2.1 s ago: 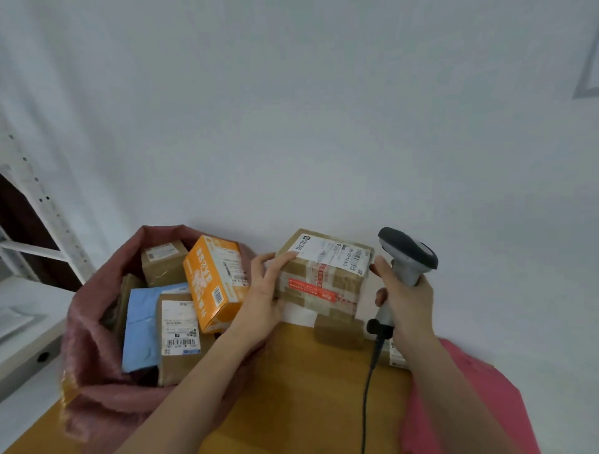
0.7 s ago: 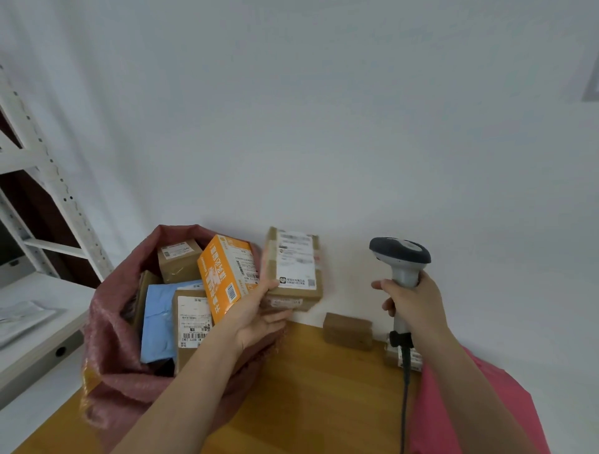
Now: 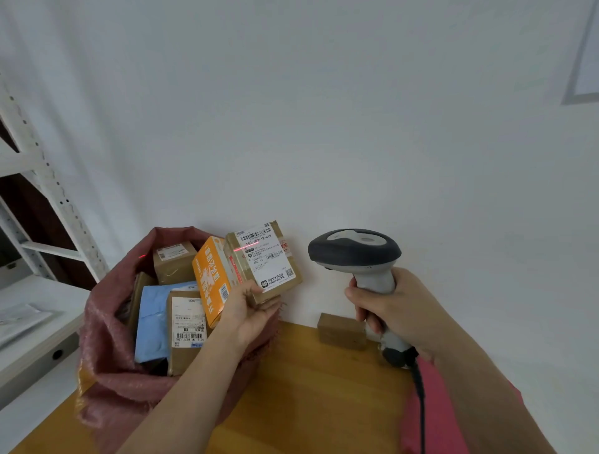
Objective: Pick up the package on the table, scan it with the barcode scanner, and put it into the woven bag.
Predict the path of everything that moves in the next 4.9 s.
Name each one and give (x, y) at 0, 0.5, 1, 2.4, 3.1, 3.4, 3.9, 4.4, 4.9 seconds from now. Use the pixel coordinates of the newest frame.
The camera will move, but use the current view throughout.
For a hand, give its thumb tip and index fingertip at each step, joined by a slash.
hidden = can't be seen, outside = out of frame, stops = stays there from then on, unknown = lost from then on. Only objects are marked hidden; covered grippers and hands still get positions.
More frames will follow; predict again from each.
cardboard box with red tape: (263, 261) (260, 271) (153, 291) (145, 290) (145, 290) (145, 290) (128, 284) (44, 260) (44, 260)
barcode scanner: (369, 270) (377, 274) (294, 283) (311, 347) outside (336, 453) stops
red woven bag: (164, 342) (164, 342) (164, 342) (164, 342) (164, 342) (164, 342) (129, 331) (138, 318) (110, 288)
left hand: (266, 294)/(262, 276) (264, 296)/(260, 283) (135, 289)/(147, 306) (231, 322)/(234, 318) (256, 358)/(264, 359) (237, 334)/(245, 336) (126, 267)/(125, 250) (106, 265)/(111, 271) (34, 203)/(50, 201)
right hand: (344, 288)/(354, 301) (347, 291)/(358, 307) (281, 299)/(284, 298) (305, 364)/(307, 360) outside (318, 417)/(319, 426) (251, 289)/(264, 303) (259, 255)/(251, 265) (232, 181)/(221, 183)

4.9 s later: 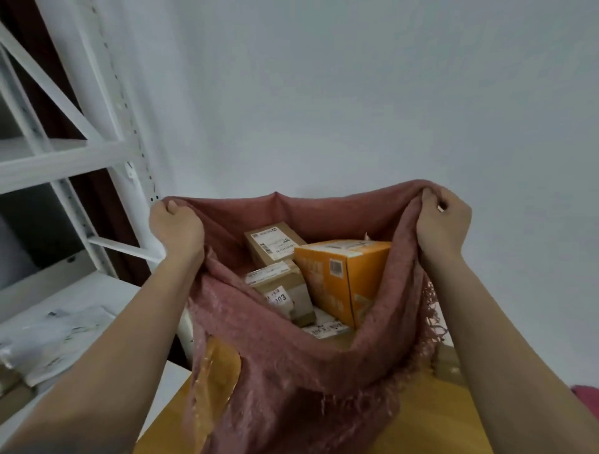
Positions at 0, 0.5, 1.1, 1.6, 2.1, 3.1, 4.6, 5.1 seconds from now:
red woven bag: (304, 332) (303, 338) (287, 342) (304, 375) (315, 375) stops
pink mailer package: (588, 398) (588, 398) (588, 398) (588, 398) (588, 398) (588, 398) outside (573, 411)
left hand: (169, 206)/(187, 203) (164, 219)/(165, 220) (99, 239)/(115, 229) (195, 285)/(160, 265) (304, 280)/(292, 255) outside (561, 438)/outside (513, 443)/(477, 413)
right hand: (428, 190)/(411, 192) (422, 221)/(408, 225) (451, 214)/(444, 199) (424, 297)/(427, 281) (459, 332)/(475, 322) outside outside outside

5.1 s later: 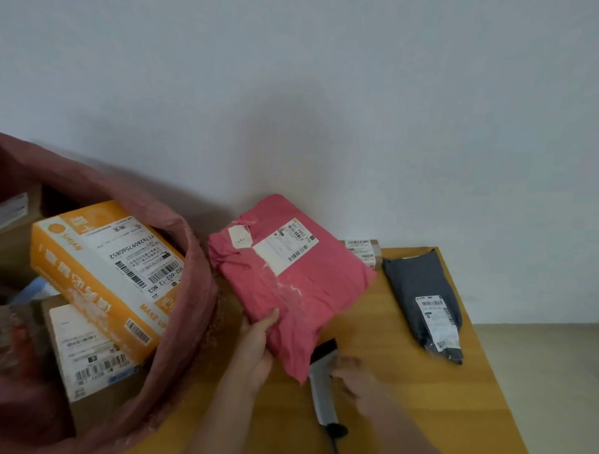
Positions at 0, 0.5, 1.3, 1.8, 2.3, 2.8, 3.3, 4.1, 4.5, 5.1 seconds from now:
barcode scanner: (323, 376) (325, 372) (470, 311) (499, 290) (538, 292) outside (596, 250) (336, 271) (332, 265) (400, 258)
pink mailer package: (290, 276) (291, 295) (361, 334) (271, 345) (216, 332) (125, 359) (13, 355) outside (3, 215) outside
left hand: (284, 310)/(268, 293) (284, 327)/(270, 310) (369, 390)/(339, 365) (321, 420)/(283, 385) (250, 431)/(219, 395) (271, 375)/(233, 364) (201, 360)/(142, 382) outside (37, 317)/(0, 291) (193, 278)/(174, 244)
right hand: (333, 371)/(334, 368) (315, 397)/(324, 393) (466, 332)/(474, 339) (503, 336)/(508, 329) (558, 359)/(562, 352) outside (576, 338)/(536, 312) (308, 334)/(303, 321) (306, 313)/(302, 303) (379, 291)/(371, 284)

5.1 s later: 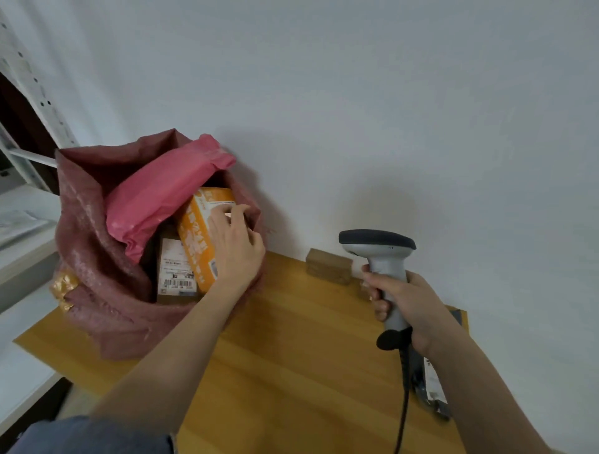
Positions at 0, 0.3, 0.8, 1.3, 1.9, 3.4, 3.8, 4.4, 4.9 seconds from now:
barcode scanner: (384, 262) (472, 290) (526, 337) (476, 339) (438, 342) (407, 233) (426, 231) (405, 236) (298, 188)
dark gray mailer package: (432, 374) (432, 374) (442, 354) (348, 370) (300, 366) (235, 193) (228, 197) (215, 201) (158, 154)
left hand: (249, 236)/(246, 211) (344, 281)/(344, 260) (433, 410)/(435, 381) (373, 411)/(366, 413) (328, 392)/(321, 401) (234, 241)/(225, 219) (229, 246)/(220, 227) (218, 249)/(212, 232) (137, 190)/(118, 183)
right hand: (360, 276)/(359, 274) (446, 301)/(446, 303) (506, 348)/(511, 353) (462, 353)/(460, 353) (426, 361)/(426, 361) (383, 266)/(395, 276) (400, 264)/(412, 278) (378, 266)/(396, 289) (276, 211)/(287, 225)

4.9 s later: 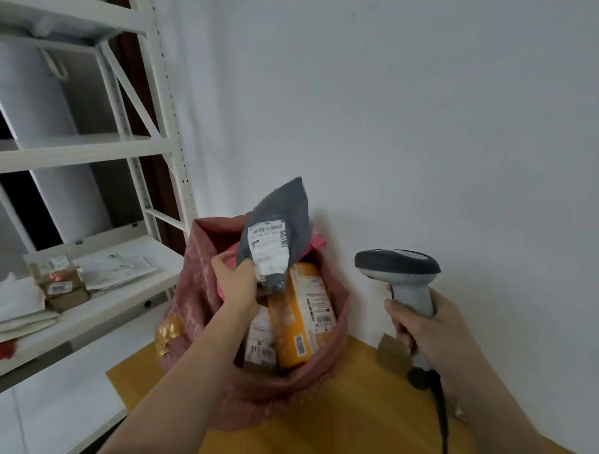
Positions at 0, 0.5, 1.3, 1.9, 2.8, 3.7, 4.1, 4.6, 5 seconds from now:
barcode scanner: (406, 284) (344, 276) (529, 327) (588, 401) (545, 362) (538, 344) (486, 348) (437, 349) (455, 351)
dark gray mailer package: (275, 234) (239, 248) (240, 254) stops
small taped box with white label: (479, 405) (479, 405) (479, 405) (476, 401) (457, 377) (358, 288) (320, 291) (264, 318) (260, 337)
left hand: (253, 261)/(239, 254) (228, 265)/(219, 262) (386, 301)/(388, 287) (465, 396)/(475, 382) (447, 391)/(448, 350) (354, 327)/(345, 270) (311, 329)/(301, 277) (279, 358)/(238, 308) (251, 359)/(244, 342)
right hand: (383, 302)/(393, 318) (324, 288)/(331, 295) (503, 339)/(504, 344) (563, 406)/(567, 419) (525, 370)/(531, 381) (518, 372)/(527, 391) (457, 373)/(487, 411) (411, 375)/(423, 388) (433, 377)/(442, 387)

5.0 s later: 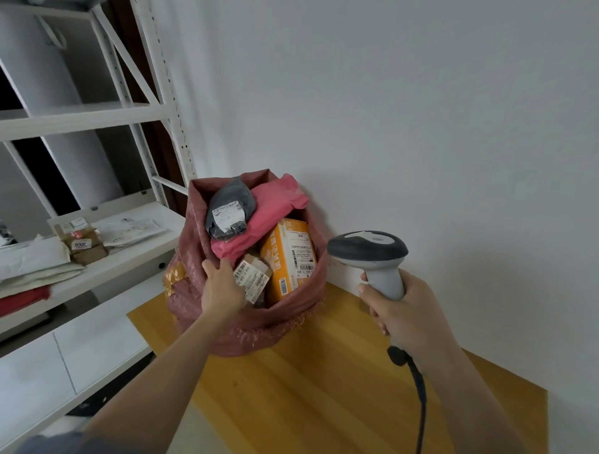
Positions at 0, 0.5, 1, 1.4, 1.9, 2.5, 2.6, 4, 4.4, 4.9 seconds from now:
barcode scanner: (376, 264) (435, 267) (456, 289) (433, 297) (426, 300) (447, 299) (440, 293) (333, 264) (337, 241) (316, 263)
small taped box with white label: (249, 279) (239, 291) (239, 291) (239, 291) (239, 291) (239, 291) (239, 291) hidden hidden hidden
flat brown box with blue-and-white label: (377, 302) (377, 302) (377, 302) (384, 311) (375, 361) (374, 334) (365, 312) (254, 251) (276, 291) (252, 274)
left hand: (235, 289)/(229, 275) (312, 275)/(315, 265) (374, 303)/(384, 290) (388, 293)/(378, 295) (383, 361)/(368, 342) (384, 338)/(369, 332) (374, 315)/(365, 316) (242, 277)/(256, 262) (249, 313)/(256, 285) (254, 296)/(254, 290)
right hand: (358, 282)/(365, 290) (416, 281)/(422, 292) (440, 297)/(442, 304) (421, 303)/(424, 312) (414, 305)/(416, 312) (430, 308)/(435, 317) (422, 305)/(429, 316) (285, 267)/(299, 269) (302, 273)/(319, 259) (301, 274)/(303, 282)

